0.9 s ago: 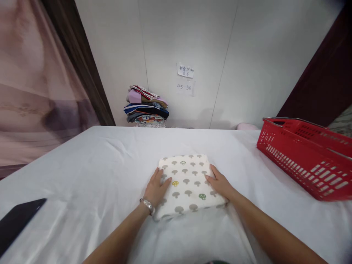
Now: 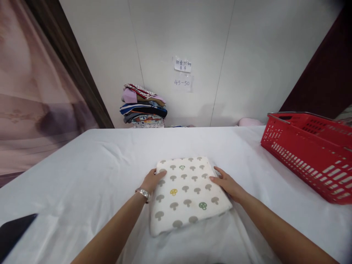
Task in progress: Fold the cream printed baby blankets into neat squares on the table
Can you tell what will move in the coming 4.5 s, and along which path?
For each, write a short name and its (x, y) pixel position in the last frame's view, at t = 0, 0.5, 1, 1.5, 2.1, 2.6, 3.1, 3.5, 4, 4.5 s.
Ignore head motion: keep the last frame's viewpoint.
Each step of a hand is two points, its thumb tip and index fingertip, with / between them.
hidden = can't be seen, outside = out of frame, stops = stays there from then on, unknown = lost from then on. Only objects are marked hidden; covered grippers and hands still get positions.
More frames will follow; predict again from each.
cream mushroom-print baby blanket: (186, 191) (186, 166) (187, 168) (187, 169) (186, 170) (185, 169) stops
left hand: (166, 171)/(161, 171) (167, 154)/(160, 151) (162, 175)/(157, 170) (162, 190)/(160, 176) (162, 184)/(162, 172) (180, 182)/(175, 170) (177, 158)/(172, 151) (177, 158)/(172, 151) (195, 163)/(192, 158) (210, 166)/(204, 162)
right hand: (212, 176)/(215, 167) (209, 164)/(215, 157) (210, 170)/(216, 164) (208, 176)/(214, 164) (204, 176)/(207, 161) (195, 181)/(196, 169) (190, 156)/(195, 148) (197, 148)/(198, 146) (212, 161)/(212, 163) (211, 165)/(212, 166)

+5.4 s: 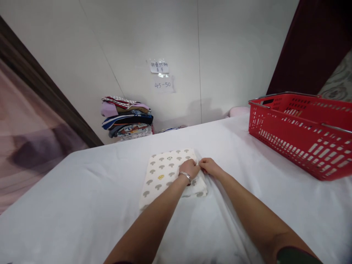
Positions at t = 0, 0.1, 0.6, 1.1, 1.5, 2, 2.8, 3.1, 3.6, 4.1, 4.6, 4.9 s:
left hand: (197, 166)/(196, 167) (198, 166)/(197, 168) (213, 183)/(204, 173) (210, 193)/(203, 177) (168, 187)/(160, 178) (168, 186)/(162, 177) (204, 170)/(195, 171) (203, 172)/(194, 171) (199, 172)/(196, 173) (195, 170)/(194, 173) stops
right hand: (199, 165)/(200, 167) (198, 164)/(201, 168) (196, 165)/(200, 169) (197, 166)/(200, 169) (197, 168)/(200, 172) (196, 168)/(203, 174) (203, 174)/(207, 178) (203, 174)/(204, 176) (202, 171)/(202, 171) (200, 169)/(199, 170) stops

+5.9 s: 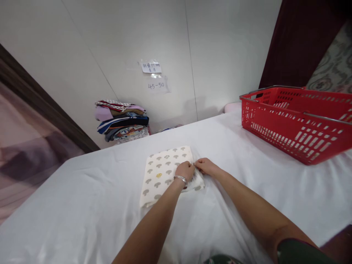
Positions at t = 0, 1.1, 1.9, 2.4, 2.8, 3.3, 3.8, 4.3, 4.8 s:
right hand: (194, 164)/(198, 167) (193, 165)/(198, 168) (198, 161)/(197, 163) (195, 166)/(197, 166) (194, 161)/(196, 162) (199, 164)/(195, 161) (197, 164)/(200, 166) (195, 166)/(198, 168) (196, 163)/(197, 164)

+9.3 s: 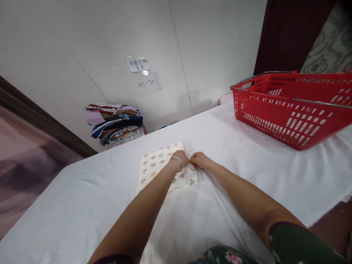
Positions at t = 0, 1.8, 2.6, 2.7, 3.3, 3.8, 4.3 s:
left hand: (188, 162)/(185, 160) (147, 181)/(138, 179) (153, 185)/(148, 176) (154, 182)/(148, 173) (159, 173)/(153, 166) (159, 159)/(154, 154) (178, 163)/(176, 165)
right hand: (190, 162)/(192, 163) (186, 164)/(189, 166) (185, 166)/(187, 162) (179, 163)/(182, 153) (174, 164)/(179, 152) (169, 157)/(175, 147) (191, 159)/(193, 161)

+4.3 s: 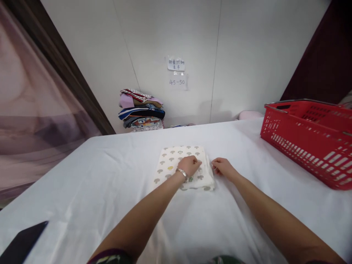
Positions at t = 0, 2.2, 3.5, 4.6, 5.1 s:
cream mushroom-print baby blanket: (183, 167) (185, 168) (172, 170) (169, 171) (169, 171)
left hand: (200, 162)/(196, 164) (165, 170)/(159, 170) (160, 189)/(162, 185) (165, 187)/(166, 186) (162, 182)/(164, 185)
right hand: (211, 163)/(212, 165) (197, 153)/(197, 143) (194, 181)/(191, 183) (190, 182)/(187, 183) (188, 183)/(186, 183)

